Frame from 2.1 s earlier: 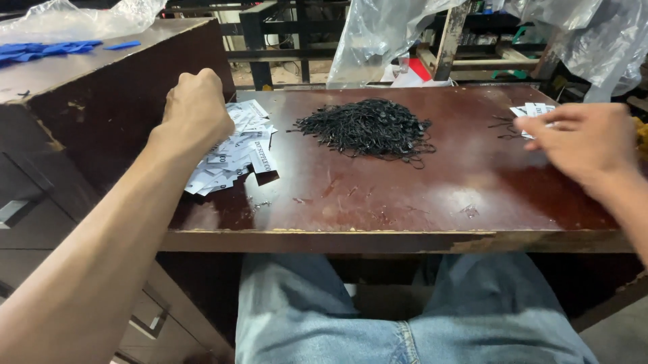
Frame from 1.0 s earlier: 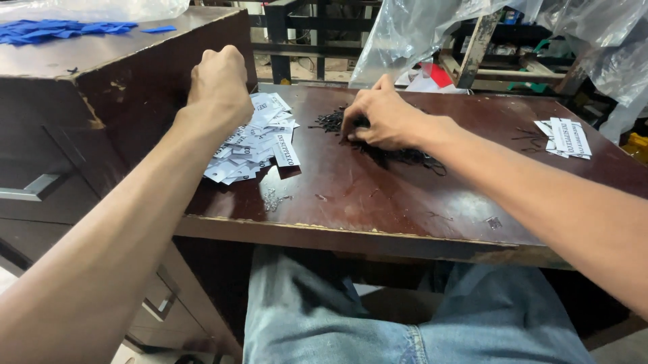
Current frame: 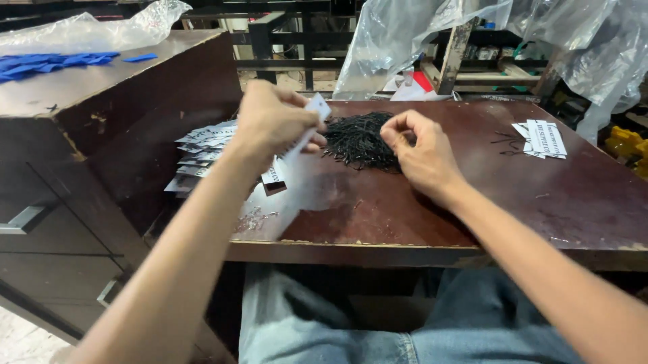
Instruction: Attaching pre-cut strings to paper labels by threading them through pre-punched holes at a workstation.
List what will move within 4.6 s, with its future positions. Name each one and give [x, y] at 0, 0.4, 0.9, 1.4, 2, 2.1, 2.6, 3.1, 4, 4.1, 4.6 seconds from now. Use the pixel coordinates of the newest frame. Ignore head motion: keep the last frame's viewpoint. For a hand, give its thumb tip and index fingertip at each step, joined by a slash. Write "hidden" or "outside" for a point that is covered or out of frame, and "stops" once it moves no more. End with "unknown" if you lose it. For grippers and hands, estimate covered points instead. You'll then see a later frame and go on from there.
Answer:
white printed paper label: [306, 127] [356, 157] [366, 160] [368, 166] [369, 166] [369, 166] [365, 174] [362, 171] [352, 132] [352, 118] [352, 103]
left hand: [319, 122]/[316, 115] [374, 137]/[371, 137] [380, 144]/[385, 142] [382, 151]/[387, 146] [387, 152]/[388, 149] [384, 152]/[386, 149] [386, 148]/[381, 149] [377, 160]/[375, 149] [357, 122]/[359, 119] [352, 110]/[356, 110] [342, 104]/[359, 96]
right hand: [379, 130]/[381, 134] [392, 134]/[388, 134] [389, 138]/[381, 140] [383, 136]/[375, 140] [388, 140]/[376, 138] [387, 142]/[376, 137] [375, 147]/[375, 152] [385, 144]/[382, 140] [394, 118]/[392, 119] [395, 112]/[395, 109] [395, 96]/[396, 99]

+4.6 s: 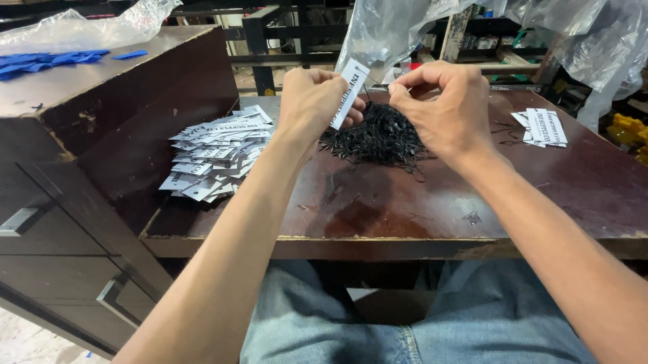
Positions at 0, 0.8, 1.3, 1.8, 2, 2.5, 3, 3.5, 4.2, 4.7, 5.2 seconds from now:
white printed paper label: [346, 94] [343, 143] [345, 155] [337, 123] [326, 124] [328, 148] [325, 150] [301, 119] [319, 143] [305, 134] [278, 133]
black tag string: [371, 92] [381, 136] [380, 155] [374, 120] [364, 115] [356, 140] [355, 143] [334, 102] [342, 120] [333, 112] [307, 107]
left hand: [336, 95]/[353, 87] [344, 135]/[355, 143] [346, 148]/[357, 151] [337, 114]/[348, 113] [328, 113]/[340, 111] [330, 143]/[341, 136] [343, 130]/[348, 138] [316, 94]/[322, 97] [337, 117]/[347, 125] [324, 110]/[330, 115] [296, 107]/[304, 114]
right hand: [390, 85]/[392, 89] [399, 141]/[399, 159] [398, 170]/[392, 185] [397, 142]/[395, 152] [385, 139]/[385, 150] [370, 160]/[370, 169] [372, 156]/[371, 167] [398, 157]/[391, 155] [356, 132]/[338, 152] [353, 139]/[352, 125] [373, 123]/[371, 110]

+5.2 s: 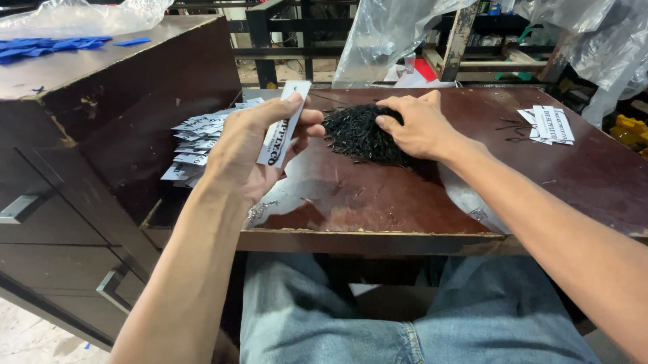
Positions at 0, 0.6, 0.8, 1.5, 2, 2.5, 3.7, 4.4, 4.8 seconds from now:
white printed paper label: [283, 123] [312, 132] [328, 130] [315, 131] [340, 119] [459, 80] [551, 121] stops
black tag string: [314, 97] [312, 100] [328, 97] [318, 99] [336, 88] hidden hidden hidden hidden
left hand: [302, 97]/[310, 104] [329, 103]/[324, 117] [335, 106]/[330, 117] [320, 114]/[321, 116] [340, 102]/[338, 99] [406, 80]/[401, 108] [381, 124]/[355, 113] [329, 117]/[326, 100] [242, 131]/[241, 120]
right hand: [379, 117]/[376, 104] [323, 136]/[336, 129] [326, 148]/[339, 140] [398, 155]/[392, 143] [412, 173]/[399, 172] [477, 120]/[463, 124] [567, 120]/[581, 134] [390, 126]/[388, 121] [369, 141]/[369, 128]

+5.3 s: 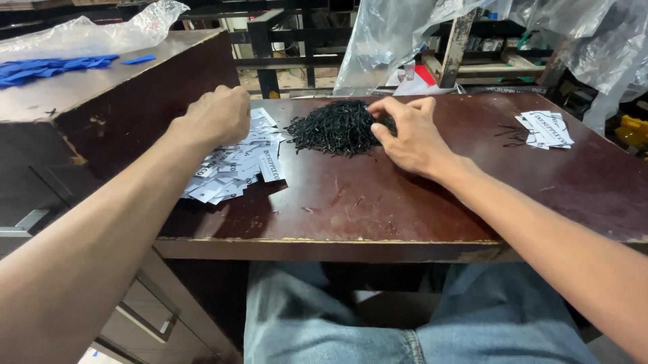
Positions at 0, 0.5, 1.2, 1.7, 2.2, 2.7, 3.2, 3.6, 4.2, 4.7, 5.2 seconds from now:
white printed paper label: hidden hidden [327, 141] [323, 139] [329, 134] [346, 137] [360, 150] [368, 149] [370, 141] [353, 155] [360, 155]
black tag string: hidden hidden hidden hidden [366, 155] [375, 154] [387, 150] hidden hidden hidden hidden
left hand: [233, 118]/[239, 126] [233, 104]/[253, 95] [319, 151]/[314, 145] [322, 151]/[304, 120] [325, 142]/[318, 131] [359, 144]/[338, 130] [382, 163]/[368, 140] [392, 161]/[383, 131] [393, 151]/[378, 125] [368, 136]/[372, 128] [368, 129]/[388, 149]
right hand: [376, 128]/[372, 115] [355, 128]/[353, 124] [355, 114]/[354, 111] [386, 116]/[381, 109] [380, 157]/[375, 148] [391, 157]/[393, 153] [391, 145]/[389, 141] [386, 134]/[384, 141] [382, 138]/[381, 145] [379, 127]/[377, 126] [370, 133]/[377, 125]

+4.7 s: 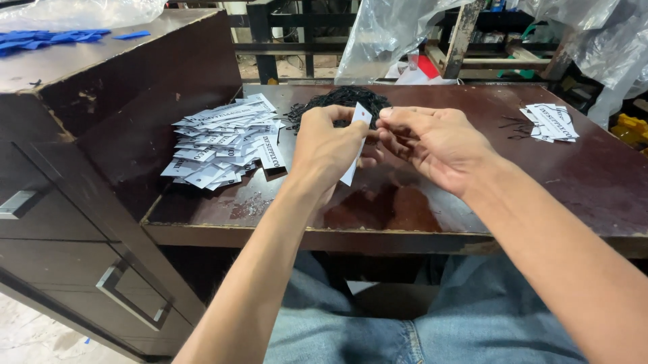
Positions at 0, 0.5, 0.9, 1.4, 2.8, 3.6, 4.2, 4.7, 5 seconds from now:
white printed paper label: [355, 144] [363, 143] [388, 155] [388, 167] [378, 163] [377, 166] [360, 159] [323, 159] [306, 161]
black tag string: hidden hidden hidden [383, 135] [406, 127] [438, 115] [430, 120] [393, 136] [385, 136]
left hand: [372, 123]/[375, 116] [373, 116]/[393, 137] [375, 129]/[379, 123] [363, 124]/[369, 124] [377, 147]/[372, 140] [375, 149]/[371, 142] [358, 142]/[356, 134] [316, 138]/[310, 138] [303, 142]/[299, 136]
right hand: [383, 114]/[381, 114] [374, 120]/[382, 112] [373, 123]/[384, 116] [368, 140]/[369, 120] [432, 126]/[430, 120] [473, 108]/[471, 105] [485, 115]/[482, 114] [430, 148]/[426, 141] [430, 146]/[425, 140]

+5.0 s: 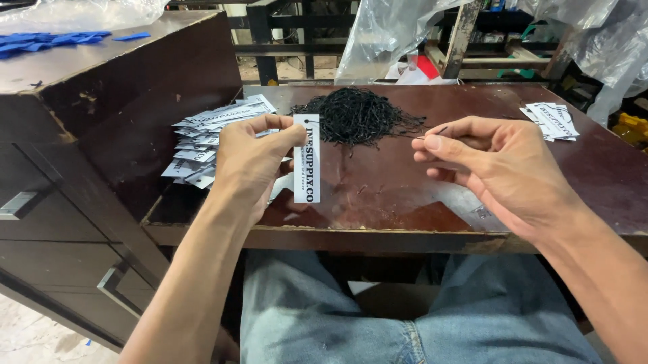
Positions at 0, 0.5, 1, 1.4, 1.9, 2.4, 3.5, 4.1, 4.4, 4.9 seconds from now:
white printed paper label: [307, 159] [307, 158] [368, 128] [408, 109] [567, 104] hidden [560, 116] stops
black tag string: [385, 134] [388, 147] [376, 172] hidden hidden hidden hidden hidden hidden hidden
white printed paper label: hidden hidden hidden hidden hidden hidden hidden hidden [323, 113] [339, 138]
left hand: [304, 140]/[299, 135] [302, 144]/[294, 137] [357, 111]/[346, 114] [393, 97]/[384, 100] [332, 139]/[338, 144] [262, 103]/[274, 102] [229, 91]/[242, 86] [291, 97]/[230, 51] [313, 122]/[302, 91] [337, 148]/[320, 115]
right hand: [430, 144]/[424, 138] [439, 162]/[432, 159] [399, 155]/[387, 155] [440, 139]/[430, 148] [588, 116]/[596, 123] [487, 124]/[495, 130] [338, 107]/[330, 88] [425, 107]/[419, 100] [426, 124]/[426, 126] [435, 133]/[432, 125]

